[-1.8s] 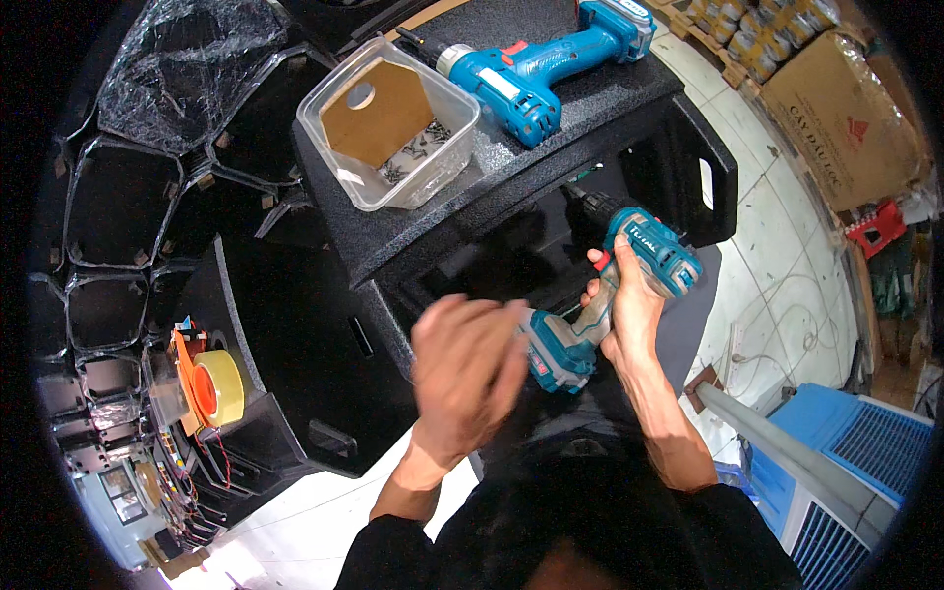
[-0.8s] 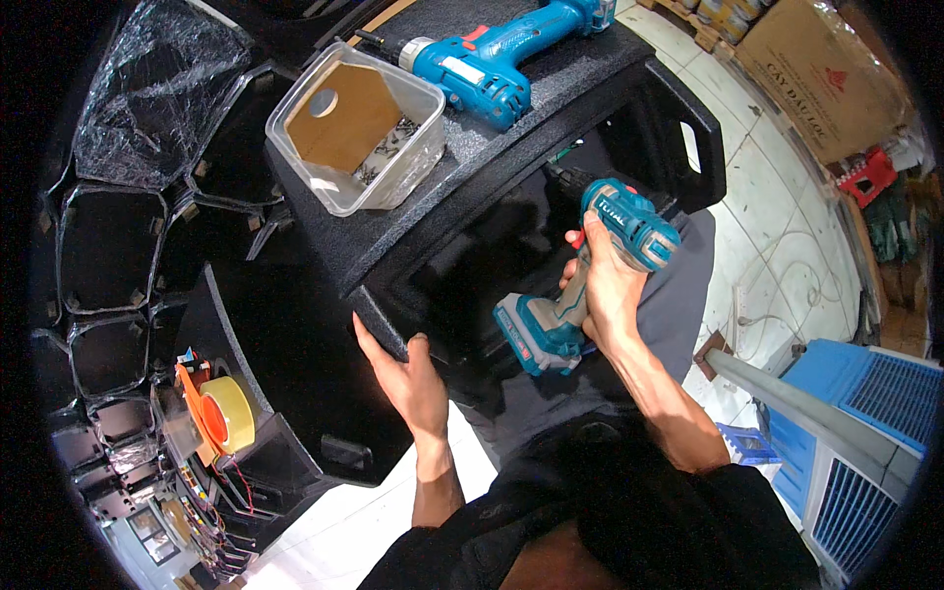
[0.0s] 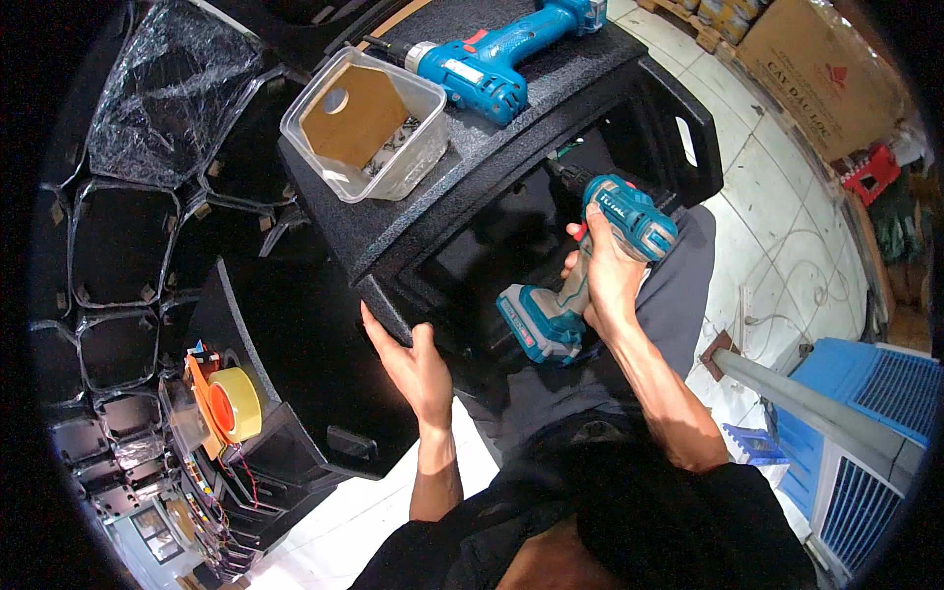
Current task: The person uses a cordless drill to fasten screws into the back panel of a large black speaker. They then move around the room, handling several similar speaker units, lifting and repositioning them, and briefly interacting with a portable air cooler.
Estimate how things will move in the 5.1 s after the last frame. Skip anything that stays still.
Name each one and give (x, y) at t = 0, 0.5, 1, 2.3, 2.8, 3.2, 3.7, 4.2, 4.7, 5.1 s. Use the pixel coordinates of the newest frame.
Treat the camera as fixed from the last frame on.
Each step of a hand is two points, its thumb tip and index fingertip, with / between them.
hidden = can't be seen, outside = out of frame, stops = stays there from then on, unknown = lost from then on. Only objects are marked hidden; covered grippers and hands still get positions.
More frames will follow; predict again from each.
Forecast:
teal and grey cordless drill: (600, 251) (658, 297) (712, 343) (689, 355) (683, 381) (673, 425) (663, 475) (616, 574) outside outside
left hand: (423, 329)/(374, 301) (524, 307)/(506, 272) (547, 159)/(538, 166) (555, 294)/(537, 274) (529, 389)/(518, 376) (555, 448)/(548, 439) (563, 520)/(554, 518) (572, 585)/(579, 566) outside outside
right hand: (592, 209)/(593, 218) (653, 277)/(660, 248) (719, 331)/(703, 328) (708, 340)/(684, 345) (699, 365)/(675, 369) (687, 411)/(666, 415) (669, 473)/(655, 471) (623, 573)/(617, 568) outside (600, 543)/(635, 516)

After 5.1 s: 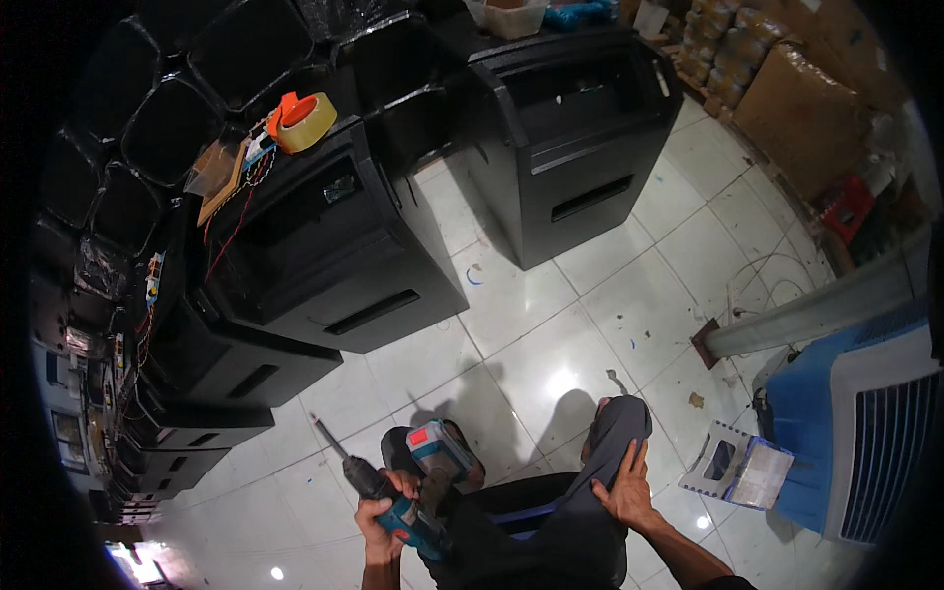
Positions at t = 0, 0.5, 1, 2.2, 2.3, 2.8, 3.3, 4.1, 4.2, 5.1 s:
teal and grey cordless drill: (406, 494) (323, 513) hidden (705, 379) (707, 366) (707, 403) (641, 518) outside outside (268, 527)
blue cordless drill: (578, 15) (578, 15) (578, 15) (555, 34) (554, 25) outside (462, 74) (267, 354) (257, 361) (255, 482)
left hand: (387, 502)/(400, 484) (327, 480)/(330, 488) (471, 574)/(468, 577) (684, 356)/(693, 372) (696, 346)/(702, 360) (686, 396)/(698, 388) (600, 511)/(621, 502) outside outside (269, 522)/(276, 520)
right hand: (594, 486)/(639, 443) (680, 483)/(682, 498) (719, 327)/(723, 339) (542, 49)/(534, 43) (541, 55)/(531, 50) (530, 105)/(518, 109) (477, 175)/(491, 178) (268, 362)/(282, 362) (258, 372)/(268, 372) (253, 482)/(257, 480)

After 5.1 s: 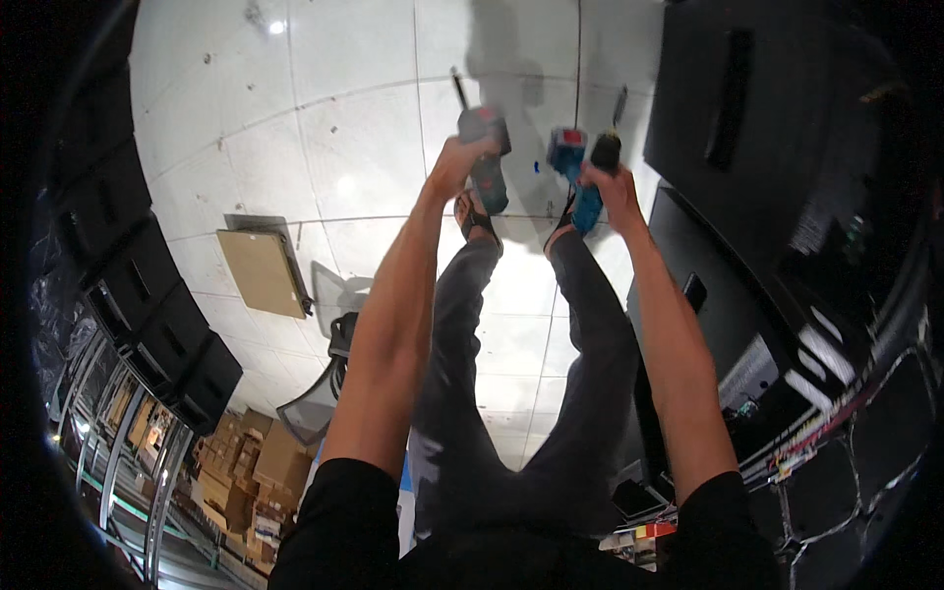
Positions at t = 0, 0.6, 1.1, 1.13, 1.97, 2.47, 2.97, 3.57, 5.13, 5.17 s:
teal and grey cordless drill: (482, 155) (436, 160) stops
blue cordless drill: (587, 177) (478, 151) (456, 144) stops
orange tape dispenser with tape roll: (657, 525) (657, 525) (657, 525) (657, 525) (657, 525) (657, 525) (657, 525) (657, 525) outside outside
left hand: (494, 150)/(495, 151) (444, 140)/(447, 146) (437, 161)/(404, 159) (436, 174)/(402, 168) (441, 222)/(435, 205) (640, 372)/(634, 360) (693, 523)/(700, 515) (687, 528)/(694, 523) outside outside
right hand: (588, 174)/(588, 174) (462, 147)/(469, 141) (467, 183)/(508, 161) (477, 196)/(517, 171) (540, 457)/(525, 450) (411, 442)/(396, 441) (460, 493)/(455, 483) (507, 494)/(502, 487) (404, 451)/(410, 446) (409, 452)/(415, 448)

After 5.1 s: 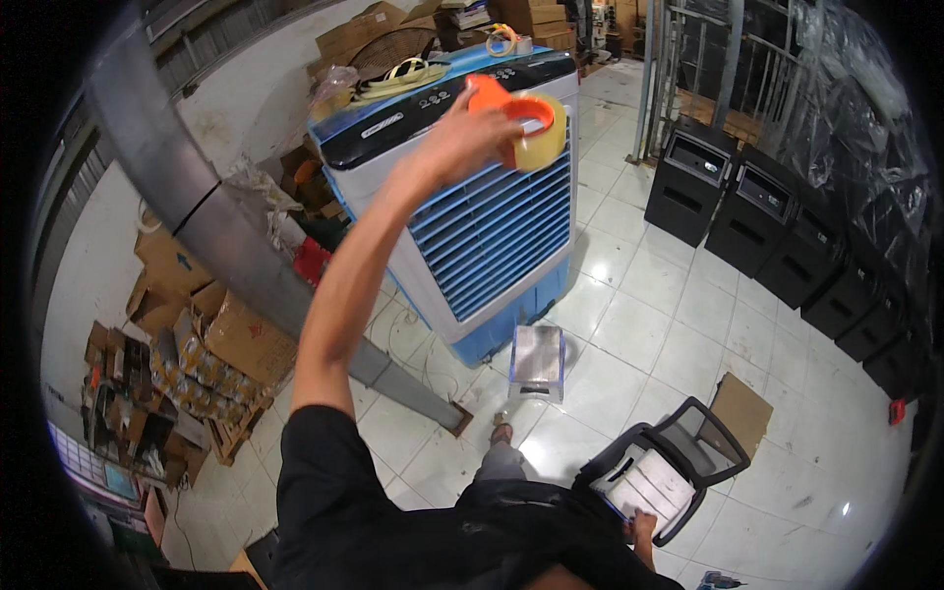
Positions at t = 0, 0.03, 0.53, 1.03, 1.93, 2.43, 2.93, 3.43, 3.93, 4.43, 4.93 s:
clear plastic screw tub with cardboard divider: outside outside outside outside outside outside outside outside (478, 514) (591, 474) (630, 448)
orange tape dispenser with tape roll: (524, 124) (526, 109) (494, 65) (485, 65) stops
small clear screw tub on wooden board: hidden hidden hidden hidden hidden hidden hidden hidden outside outside (430, 302)
left hand: (494, 158)/(520, 147) (497, 132)/(521, 122) (472, 63)/(481, 61) (515, 102)/(522, 84) outside outside unknown
right hand: (638, 513)/(634, 518) (633, 516)/(629, 520) (554, 539)/(553, 546) (605, 525)/(607, 530) (553, 453)/(562, 449) (415, 543)/(419, 535) outside (322, 583)/(320, 582) (485, 513)/(487, 508) (606, 471)/(610, 470) (641, 443)/(648, 444)

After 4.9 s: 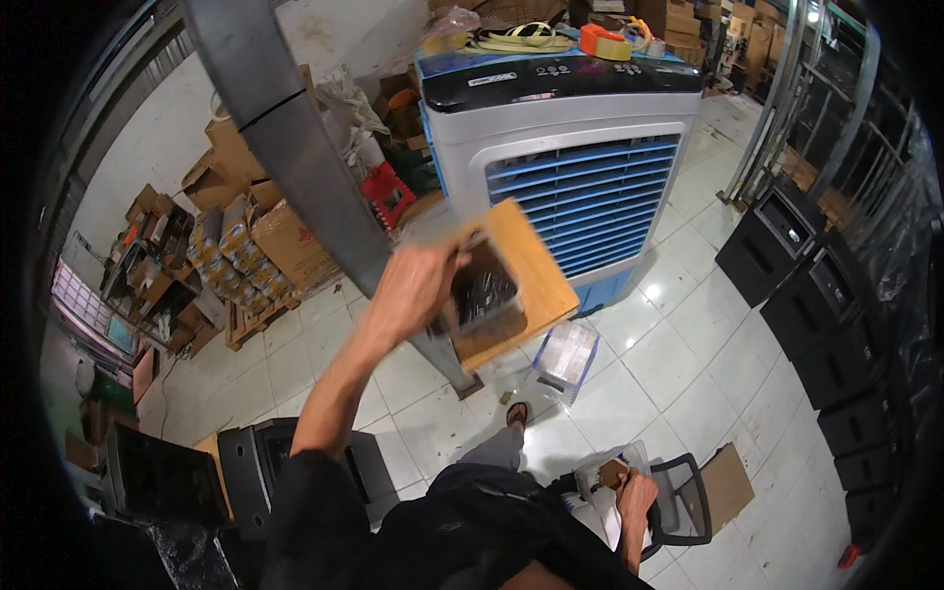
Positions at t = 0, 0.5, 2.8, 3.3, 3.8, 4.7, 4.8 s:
clear plastic screw tub with cardboard divider: (614, 476) (687, 400) hidden hidden hidden hidden hidden
small clear screw tub on wooden board: (484, 283) (472, 52) hidden hidden hidden hidden hidden
left hand: (461, 258)/(448, 259) (463, 23)/(458, 21) (549, 447)/(546, 452) (573, 526)/(574, 529) (481, 579)/(481, 582) outside outside
right hand: (625, 476)/(631, 479) (702, 399)/(706, 405) (602, 76)/(552, 63) (529, 366)/(519, 358) (416, 453)/(415, 446) (382, 499)/(383, 490) (372, 504)/(373, 494)

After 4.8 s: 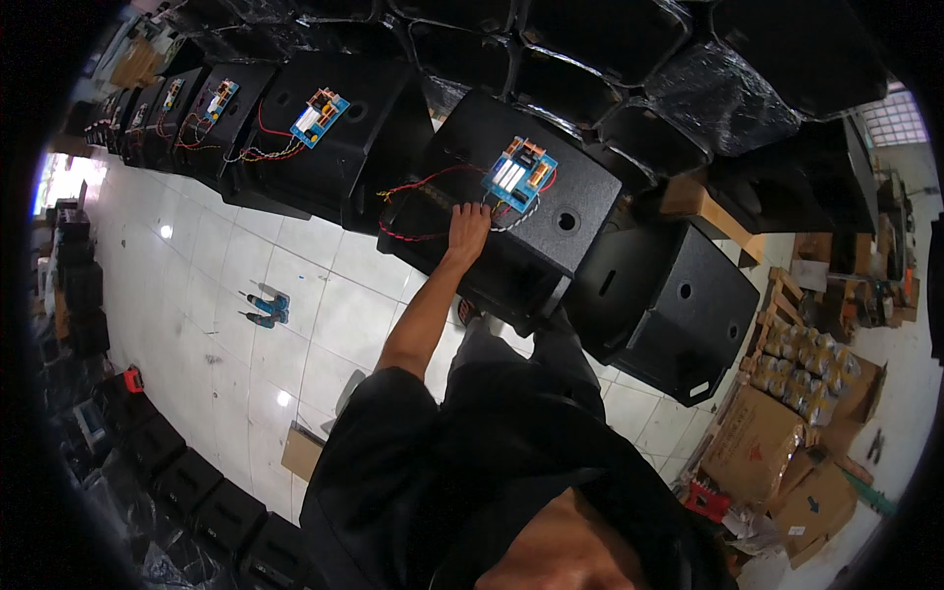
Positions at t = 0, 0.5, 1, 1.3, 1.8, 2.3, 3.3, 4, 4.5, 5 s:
blue circuit board with wires: (521, 173) (549, 168) (642, 162) (658, 148) hidden hidden hidden hidden hidden hidden
large black speaker cabinet: (504, 214) (504, 214) (504, 214) (504, 214) (488, 217) (471, 227) (496, 209) (504, 215) stops
left hand: (482, 222)/(484, 211) (557, 161)/(547, 160) (659, 141)/(656, 141) (674, 131)/(664, 128) (513, 220)/(475, 178) (519, 224)/(478, 183) (530, 217)/(489, 181) (432, 351)/(428, 342) (362, 391)/(364, 393) (483, 350)/(484, 344)
right hand: (589, 429)/(593, 430) (595, 202)/(577, 213) (648, 163)/(646, 150) (665, 139)/(656, 144) (586, 152)/(588, 158) (528, 197)/(527, 199) (568, 155)/(568, 153) (500, 230)/(509, 220) (540, 316)/(556, 323) (602, 423)/(604, 433)

